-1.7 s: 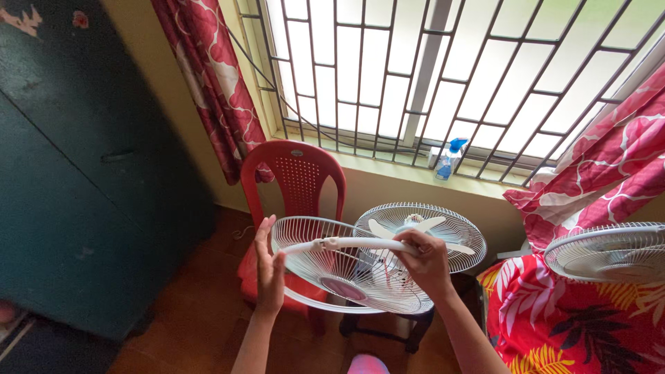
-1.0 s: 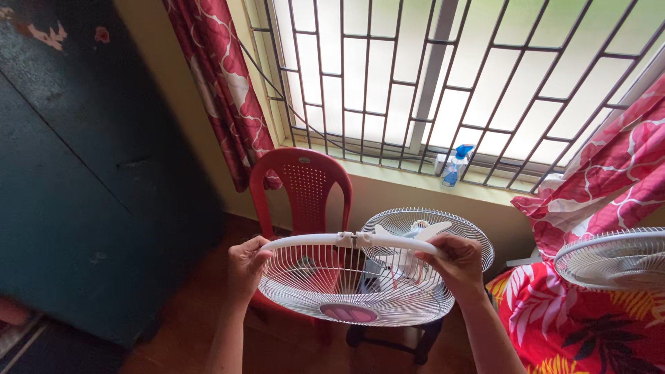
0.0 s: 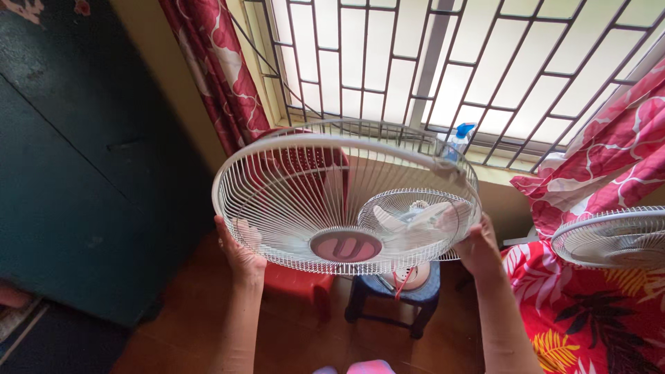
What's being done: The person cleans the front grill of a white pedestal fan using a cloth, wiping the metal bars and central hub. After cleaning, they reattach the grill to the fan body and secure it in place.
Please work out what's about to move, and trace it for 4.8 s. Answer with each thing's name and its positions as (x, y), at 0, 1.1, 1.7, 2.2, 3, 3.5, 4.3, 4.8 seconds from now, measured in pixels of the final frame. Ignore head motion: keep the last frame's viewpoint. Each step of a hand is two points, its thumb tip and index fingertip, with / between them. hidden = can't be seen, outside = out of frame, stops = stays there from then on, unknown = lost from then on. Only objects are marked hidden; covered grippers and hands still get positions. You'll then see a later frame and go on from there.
white wire front fan grill: (348, 206) (355, 158) (355, 164) (358, 160) (342, 168) (343, 218) (363, 260) (365, 275)
left hand: (216, 221)/(229, 200) (222, 222)/(240, 209) (216, 228)/(221, 201) (214, 220)/(230, 184) (219, 219)/(225, 180) (224, 230)/(240, 200) (262, 251)/(263, 242) (269, 256)/(263, 265)
right hand: (477, 227)/(450, 209) (444, 257)/(439, 252) (447, 265)/(443, 258) (446, 263)/(442, 256) (470, 239)/(458, 225) (508, 218)/(479, 215) (480, 240)/(470, 242) (478, 249)/(467, 238)

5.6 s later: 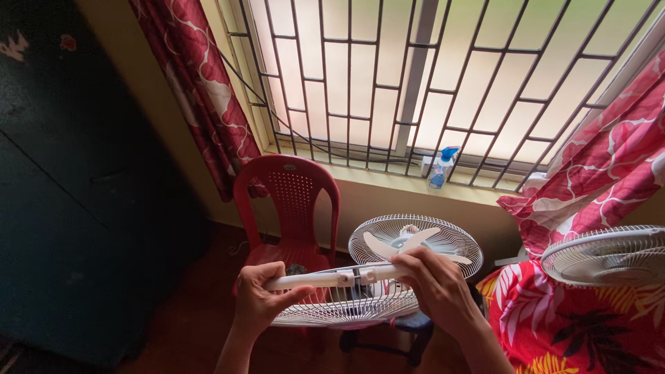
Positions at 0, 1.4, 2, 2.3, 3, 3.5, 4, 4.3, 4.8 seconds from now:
white wire front fan grill: (348, 297) (353, 295) (354, 284) (353, 293) (353, 306) (353, 293) (343, 296) (346, 277) (355, 243)
left hand: (312, 288)/(283, 293) (353, 292)/(356, 275) (353, 284)/(350, 281) (354, 283)/(345, 273) (325, 277)/(316, 268) (316, 278)/(306, 278) (303, 261)/(292, 268) (288, 244)/(287, 240) (222, 263)/(241, 254)
right hand: (399, 279)/(396, 258) (365, 297)/(365, 272) (373, 294)/(368, 279) (372, 286)/(373, 271) (387, 279)/(405, 279) (407, 284)/(414, 273) (426, 273)/(426, 274) (455, 258)/(444, 262) (497, 239)/(470, 233)

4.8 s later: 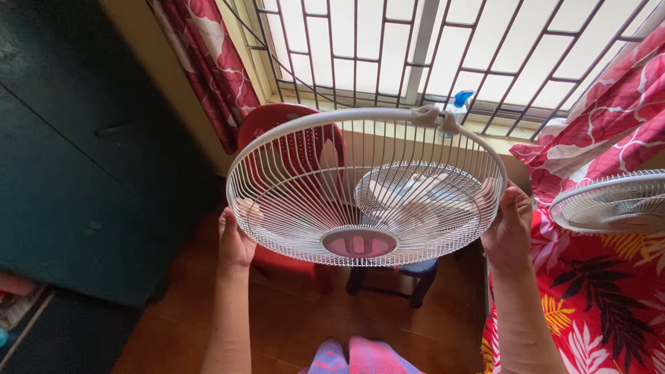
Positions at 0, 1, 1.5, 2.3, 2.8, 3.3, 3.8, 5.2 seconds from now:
white wire front fan grill: (364, 192) (395, 249) (347, 271) (312, 276) (315, 271) (357, 263) (377, 257) (375, 229)
left hand: (227, 211)/(246, 203) (303, 219)/(302, 230) (332, 253)/(302, 261) (295, 279)/(269, 285) (306, 275)/(279, 280) (357, 219)/(359, 213) (393, 212)/(389, 200) (377, 187)/(374, 187)
right hand: (515, 190)/(486, 184) (512, 249)/(492, 253) (430, 241)/(417, 250) (413, 214)/(394, 219) (410, 214)/(391, 221) (404, 210)/(393, 220) (394, 216)/(390, 222) (416, 237)/(413, 241)

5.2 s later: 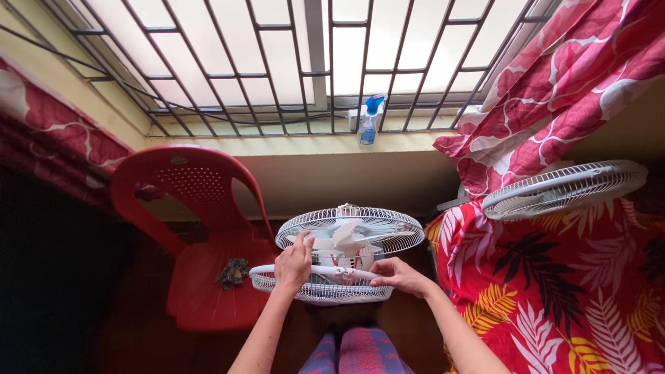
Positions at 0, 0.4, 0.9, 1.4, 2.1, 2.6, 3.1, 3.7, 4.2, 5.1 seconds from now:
white wire front fan grill: (324, 286) (345, 304) (353, 309) (355, 289) (355, 252) (353, 250) stops
left hand: (312, 238)/(309, 233) (312, 271)/(303, 277) (294, 320)/(293, 312) (295, 286)/(298, 283) (291, 240)/(292, 234) (296, 237)/(295, 230) (294, 244)/(293, 235) (290, 243)/(291, 236) (349, 264)/(340, 212) (288, 252)/(275, 238)
right hand: (372, 279)/(370, 281) (389, 279)/(389, 281) (401, 289)/(404, 282) (406, 262)/(404, 258) (408, 232)/(399, 225) (402, 219)/(397, 214) (400, 226)/(395, 218) (398, 226)/(391, 216) (396, 227)/(395, 218) (362, 257)/(365, 213)

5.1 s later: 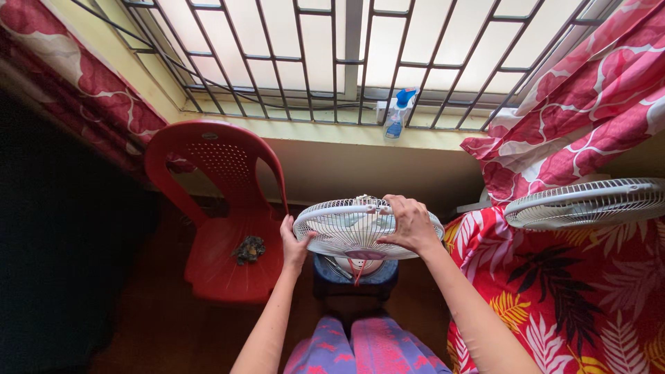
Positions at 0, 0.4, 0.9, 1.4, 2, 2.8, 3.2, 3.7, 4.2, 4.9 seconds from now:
left hand: (305, 228)/(293, 214) (281, 234)/(305, 220) (284, 219)/(307, 208) (354, 238)/(360, 193) (350, 240)/(356, 196) (349, 241)/(352, 198) (348, 237)/(334, 194) (334, 242)/(313, 201) (347, 241)/(318, 195) (357, 239)/(340, 194)
right hand: (379, 241)/(386, 197) (384, 246)/(392, 203) (381, 246)/(394, 203) (405, 254)/(418, 202) (417, 258)/(428, 223) (391, 251)/(409, 203) (384, 237)/(402, 202) (388, 236)/(402, 198) (390, 236)/(405, 198) (390, 244)/(406, 196)

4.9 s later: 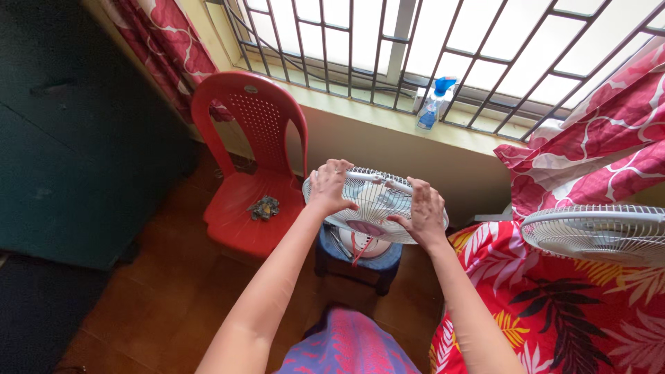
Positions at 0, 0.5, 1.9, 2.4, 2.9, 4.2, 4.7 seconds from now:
small screwdriver: (341, 245) (341, 245) (366, 260) (446, 208) (445, 212) (435, 202) (429, 196)
left hand: (357, 210)/(351, 164) (365, 207)/(369, 165) (364, 213)/(372, 165) (359, 211)/(372, 166) (360, 209)/(375, 162) (371, 211)/(382, 167) (371, 213)/(382, 167)
right hand: (386, 220)/(411, 178) (373, 232)/(383, 221) (374, 266)/(372, 256) (452, 214)/(450, 206) (445, 213)/(444, 202) (438, 198)/(432, 197) (440, 202)/(436, 196)

